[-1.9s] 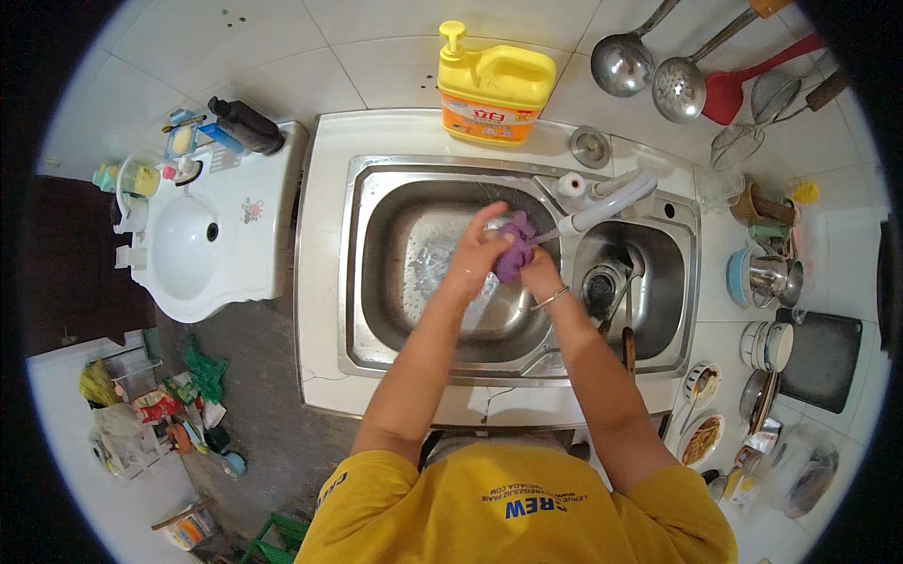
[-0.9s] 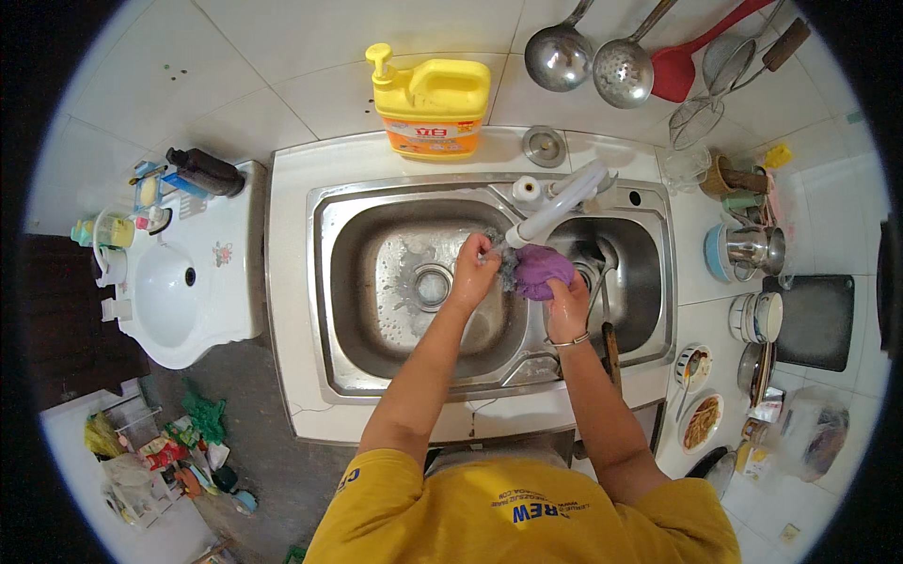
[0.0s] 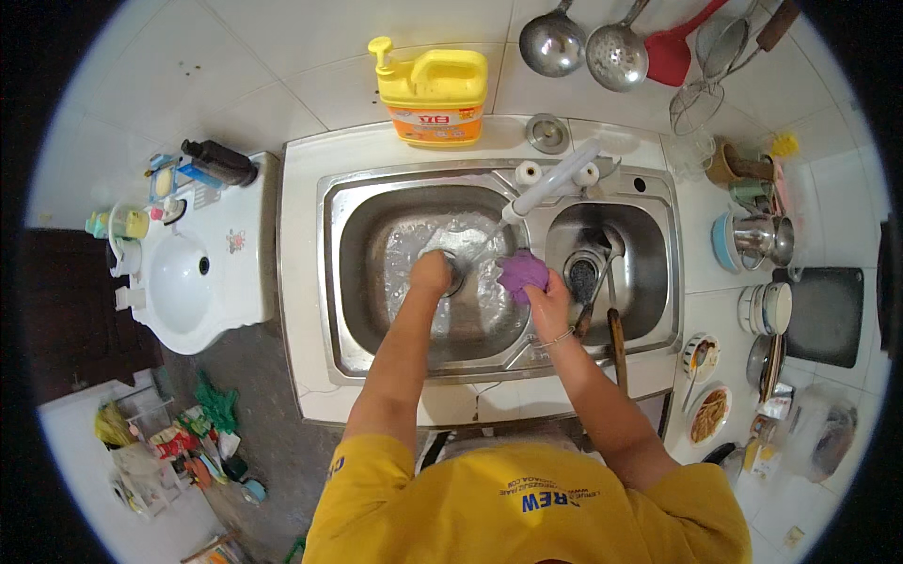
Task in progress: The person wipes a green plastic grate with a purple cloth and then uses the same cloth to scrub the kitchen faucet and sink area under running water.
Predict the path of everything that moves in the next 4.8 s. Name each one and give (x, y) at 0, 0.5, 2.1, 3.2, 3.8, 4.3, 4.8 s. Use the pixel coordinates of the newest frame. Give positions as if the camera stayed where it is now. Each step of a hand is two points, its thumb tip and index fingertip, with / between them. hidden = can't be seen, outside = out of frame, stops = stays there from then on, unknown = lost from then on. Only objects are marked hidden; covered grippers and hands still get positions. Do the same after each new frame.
purple cloth: (522, 274) (514, 289) (483, 259) (469, 247) (479, 255) (476, 234) (486, 235)
gray scouring rag: (450, 264) (404, 278) hidden hidden hidden hidden hidden
left hand: (447, 262)/(440, 256) (406, 285)/(398, 286) (460, 233)/(484, 244) (461, 241)/(462, 232) (454, 256)/(455, 253) (465, 224)/(465, 207) (479, 232)/(481, 219)
right hand: (527, 288)/(529, 275) (516, 288)/(515, 271) (485, 236)/(488, 226) (492, 262)/(485, 250) (506, 248)/(510, 233) (522, 189)/(526, 165) (567, 201)/(566, 177)

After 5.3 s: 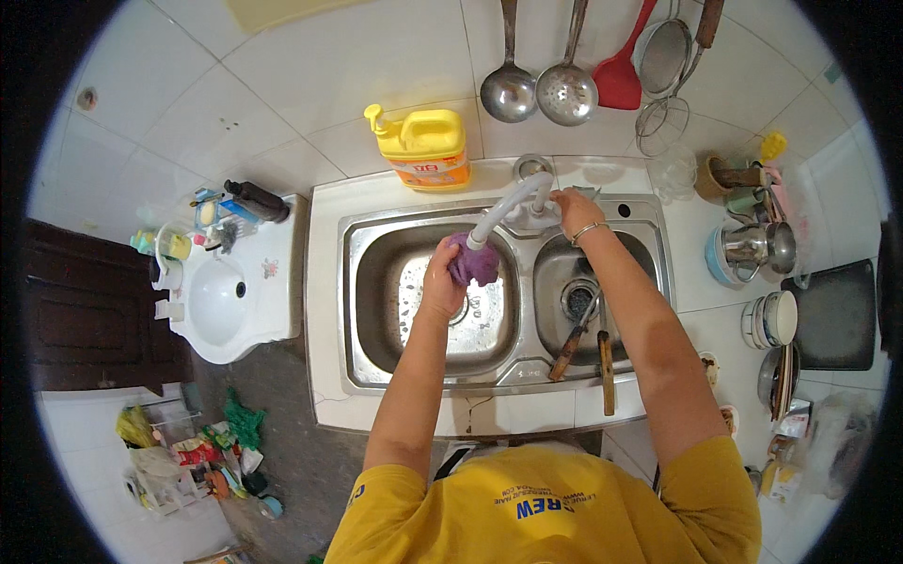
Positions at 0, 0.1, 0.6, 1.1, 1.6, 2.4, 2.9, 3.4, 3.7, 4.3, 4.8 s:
purple cloth: (474, 261) (475, 266) (443, 294) (454, 284) (470, 273) (439, 282) (438, 287) (409, 292) (406, 302) (401, 300) (398, 299)
left hand: (460, 248)/(467, 235) (460, 252)/(465, 240) (434, 274)/(453, 271) (451, 266)/(464, 274) (472, 262)/(473, 260) (420, 272)/(424, 268) (412, 272)/(415, 269) (379, 282)/(386, 279) (365, 301)/(369, 290) (412, 310)/(419, 302) (419, 317)/(413, 297)
right hand: (559, 212)/(554, 197) (556, 220)/(550, 202) (439, 315)/(441, 294) (452, 291)/(460, 288) (561, 217)/(556, 201) (558, 210)/(565, 192) (560, 200)/(564, 189) (438, 305)/(440, 290) (437, 306)/(442, 294) (432, 342)/(416, 321) (401, 289)/(391, 275)

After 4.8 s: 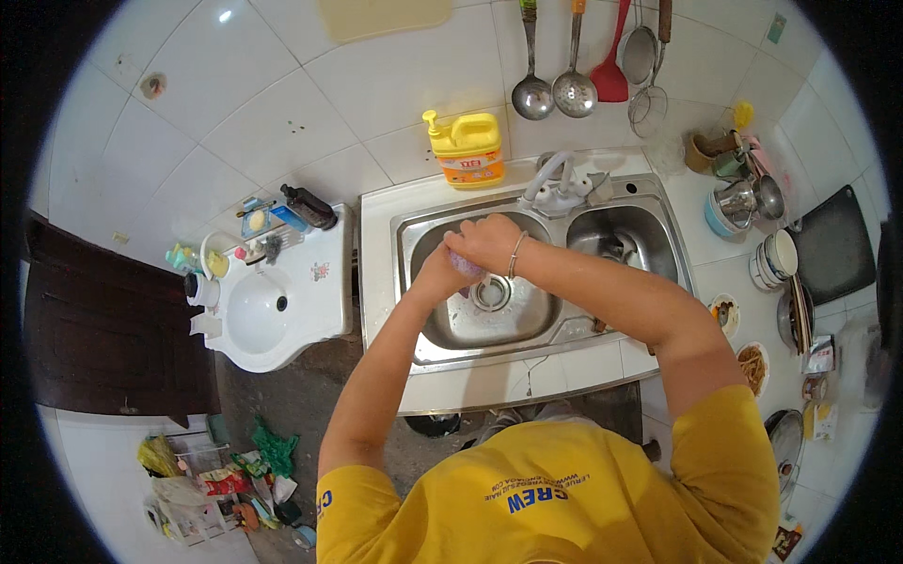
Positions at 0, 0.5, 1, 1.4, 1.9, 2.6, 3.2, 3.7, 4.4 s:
purple cloth: (464, 261) (482, 270) (477, 272) (484, 290) (493, 268) (491, 265) (499, 311) (482, 314) (576, 284)
left hand: (485, 273)/(476, 260) (483, 283)/(478, 272) (483, 292)/(478, 278) (491, 297)/(505, 295) (492, 280)/(485, 268) (488, 277)/(487, 252) (503, 325)/(497, 300) (469, 322)/(477, 310) (546, 314)/(550, 311)
right hand: (467, 252)/(457, 241) (498, 291)/(499, 284) (495, 278)/(476, 231) (497, 273)/(481, 266) (503, 275)/(507, 271) (505, 275)/(494, 255) (503, 308)/(503, 312) (508, 310)/(508, 313) (591, 277)/(590, 276)

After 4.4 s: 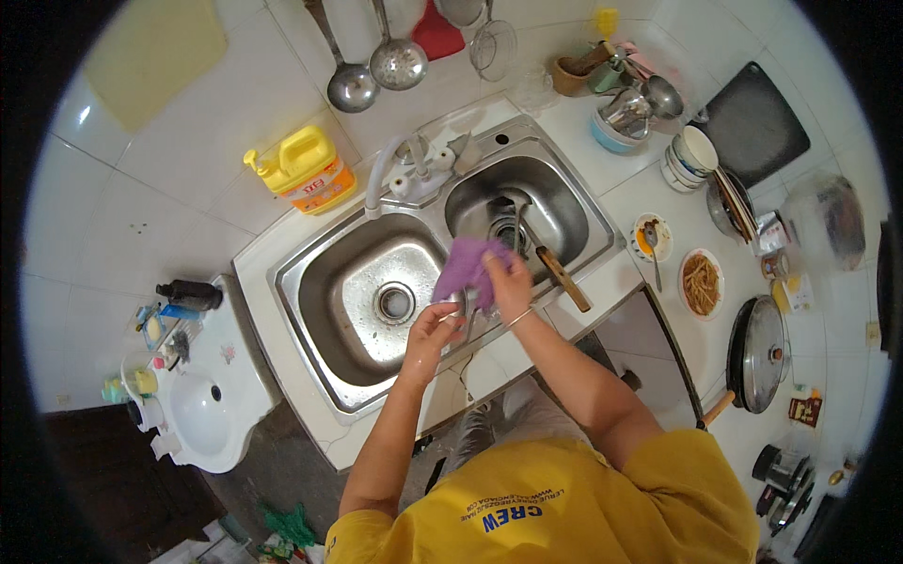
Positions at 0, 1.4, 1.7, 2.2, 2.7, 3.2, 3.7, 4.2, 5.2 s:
purple cloth: (471, 271) (495, 286) (468, 245) (470, 240) (470, 240) (505, 286) (507, 278) (510, 264) (510, 252)
dark steel wool scrubber: (508, 237) (508, 237) (508, 237) (507, 241) (548, 219) stops
left hand: (450, 316)/(454, 309) (413, 365)/(411, 366) stops
right hand: (486, 256)/(486, 254) (485, 277)/(486, 275) (471, 230)/(488, 220) (490, 267)/(490, 246) (496, 238)/(490, 220) (506, 286)/(507, 280) (509, 269)/(512, 265) (501, 270)/(509, 259) (502, 251)/(513, 249)

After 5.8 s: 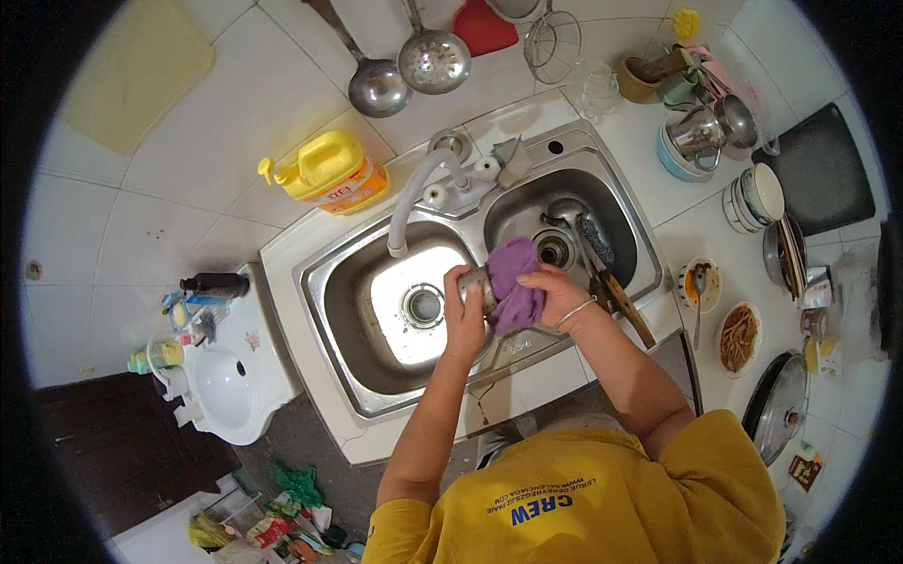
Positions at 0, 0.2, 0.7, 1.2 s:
purple cloth: (514, 282) (510, 265) (474, 301) (491, 296)
left hand: (477, 285)/(470, 268) (455, 280)/(465, 264) (429, 280)/(458, 260) (461, 264)/(489, 281)
right hand: (518, 278)/(505, 271) (514, 277)/(503, 258) (493, 334)/(457, 273) (511, 312)/(488, 294)

